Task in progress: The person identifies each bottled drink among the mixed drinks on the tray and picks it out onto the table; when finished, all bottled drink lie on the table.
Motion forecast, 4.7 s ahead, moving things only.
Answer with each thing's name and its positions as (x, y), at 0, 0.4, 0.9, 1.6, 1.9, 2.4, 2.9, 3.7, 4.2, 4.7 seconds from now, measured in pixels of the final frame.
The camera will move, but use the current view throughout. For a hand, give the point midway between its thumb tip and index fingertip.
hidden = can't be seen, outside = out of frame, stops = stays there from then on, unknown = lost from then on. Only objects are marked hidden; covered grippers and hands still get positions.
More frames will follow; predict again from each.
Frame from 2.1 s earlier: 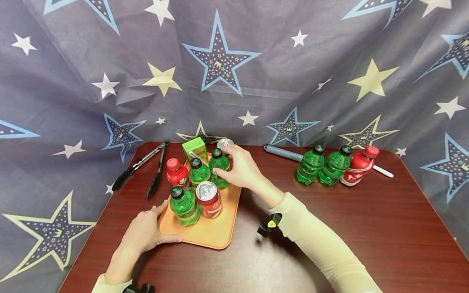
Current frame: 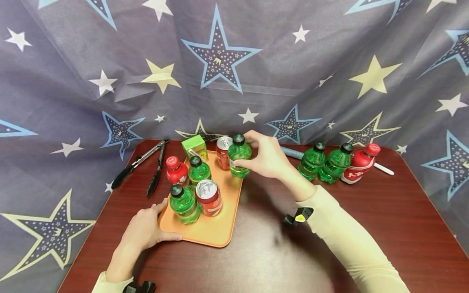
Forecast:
green bottle with black cap: (240, 157) (255, 148) (283, 133) (332, 133) (351, 136) (376, 138) (401, 140) (410, 149) (399, 154) (392, 159)
right hand: (233, 153) (250, 142) (280, 127) (328, 127) (349, 130) (376, 130) (404, 127) (413, 132) (402, 142) (391, 150)

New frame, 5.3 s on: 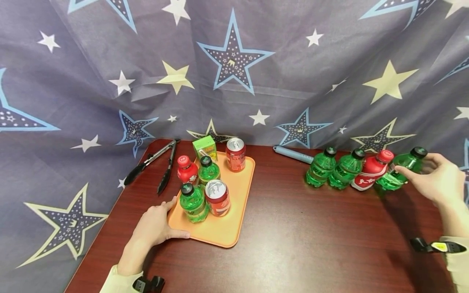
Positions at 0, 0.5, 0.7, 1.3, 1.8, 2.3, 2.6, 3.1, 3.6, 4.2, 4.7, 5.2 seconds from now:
right hand: (402, 163) (402, 165) (401, 166) (400, 168) (409, 146) (385, 123) (343, 119) (276, 125) (229, 146) (210, 162) (202, 167) (200, 167)

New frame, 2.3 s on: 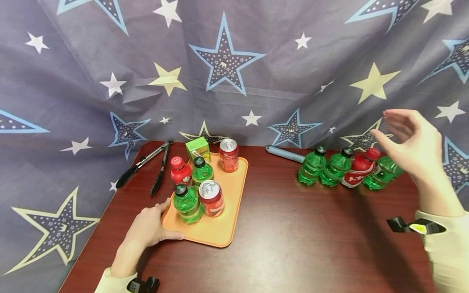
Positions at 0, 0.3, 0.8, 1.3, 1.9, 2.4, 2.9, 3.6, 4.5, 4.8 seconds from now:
green bottle with black cap: (203, 173) (203, 173) (203, 173) (203, 173) (203, 173) (203, 173) (203, 172) (202, 172) (206, 164) (214, 157)
right hand: (371, 122) (332, 118) (268, 125) (223, 146) (203, 162) (195, 168) (193, 168) (194, 167) (198, 157) (205, 147)

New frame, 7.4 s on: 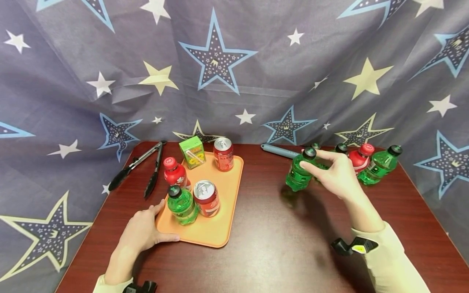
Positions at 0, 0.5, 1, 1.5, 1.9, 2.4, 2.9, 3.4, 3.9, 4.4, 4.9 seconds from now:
green bottle with black cap: (301, 171) (311, 178) (312, 182) stops
right hand: (298, 158) (311, 164) (313, 167) (312, 168) (311, 170) (312, 170) (312, 170) (311, 170) (311, 170) (318, 146) (285, 139)

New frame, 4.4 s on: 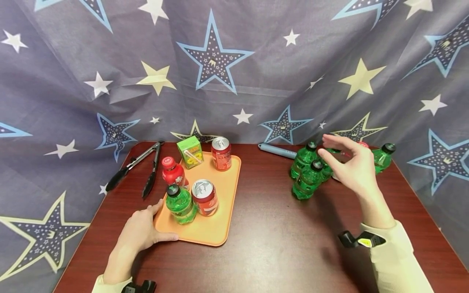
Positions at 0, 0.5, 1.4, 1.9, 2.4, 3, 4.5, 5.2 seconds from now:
green bottle with black cap: (181, 205) (181, 205) (181, 205) (181, 205) (181, 205) (180, 205) (178, 205) (189, 193)
right hand: (315, 144) (283, 137) (194, 170) (171, 187) (164, 192) (165, 194) (164, 192) (178, 174)

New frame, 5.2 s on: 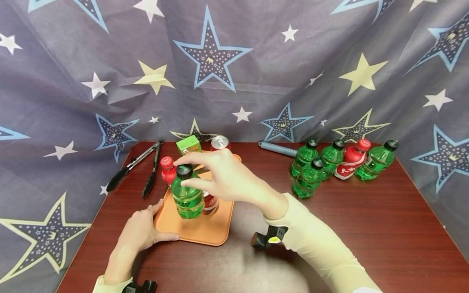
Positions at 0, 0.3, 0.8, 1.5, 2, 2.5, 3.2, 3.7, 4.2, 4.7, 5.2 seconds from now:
green bottle with black cap: (188, 193) (201, 183) (239, 159) (303, 135) (338, 136) (360, 141) (357, 160) (345, 173) (339, 179) (336, 180) (335, 180)
right hand: (175, 175) (189, 164) (230, 138) (303, 111) (343, 110) (369, 115) (365, 137) (351, 154) (342, 161) (339, 162) (338, 164)

